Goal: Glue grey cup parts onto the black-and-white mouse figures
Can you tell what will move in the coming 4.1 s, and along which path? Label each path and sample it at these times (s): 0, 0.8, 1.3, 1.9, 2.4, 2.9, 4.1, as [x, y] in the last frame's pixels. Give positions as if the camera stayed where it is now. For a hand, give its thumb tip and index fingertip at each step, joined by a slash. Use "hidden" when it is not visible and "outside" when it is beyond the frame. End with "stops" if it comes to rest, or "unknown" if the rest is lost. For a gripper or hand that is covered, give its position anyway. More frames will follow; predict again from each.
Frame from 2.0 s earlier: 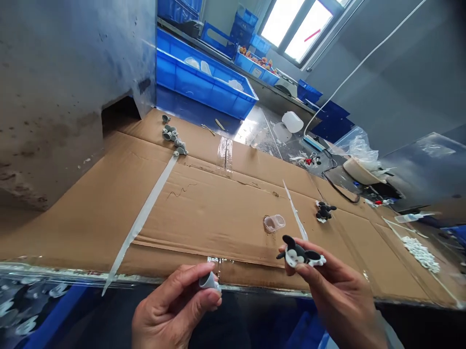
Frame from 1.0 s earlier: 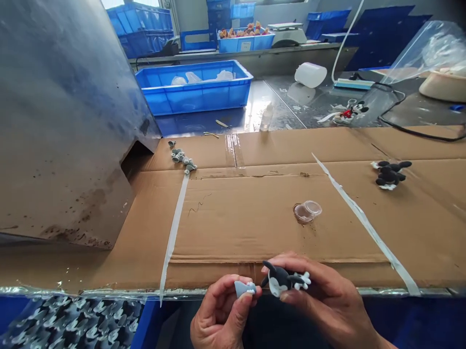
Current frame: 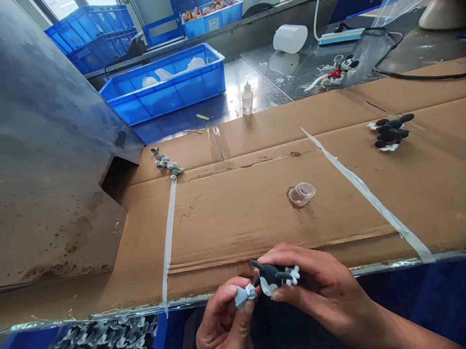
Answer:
grey cup part: [245, 296] [247, 295] [250, 295] [251, 297] [255, 298] stops
left hand: [256, 301]/[234, 291] [258, 301]/[235, 289] [259, 301]/[241, 291] [260, 302]/[244, 293] [259, 302]/[248, 293] stops

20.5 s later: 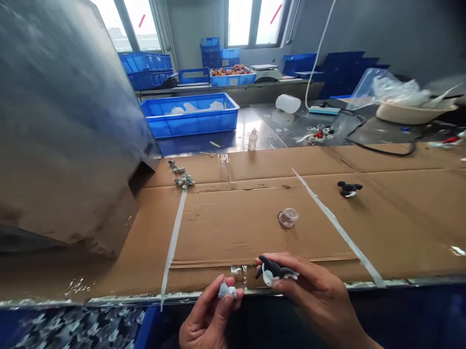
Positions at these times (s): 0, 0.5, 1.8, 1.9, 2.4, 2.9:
black-and-white mouse figure: [274, 270] [255, 273] [253, 272] [253, 273] [254, 277] [253, 278]
grey cup part: [226, 292] [231, 285] [233, 284] stops
left hand: [235, 291]/[219, 279] [241, 282]/[223, 278] [242, 282]/[225, 280] [242, 282]/[225, 279] [242, 282]/[230, 280] [244, 283]/[231, 281]
right hand: [269, 275]/[266, 256] [255, 278]/[247, 264] [250, 278]/[241, 264] [250, 277]/[240, 263] [252, 279]/[242, 267] [252, 281]/[243, 269]

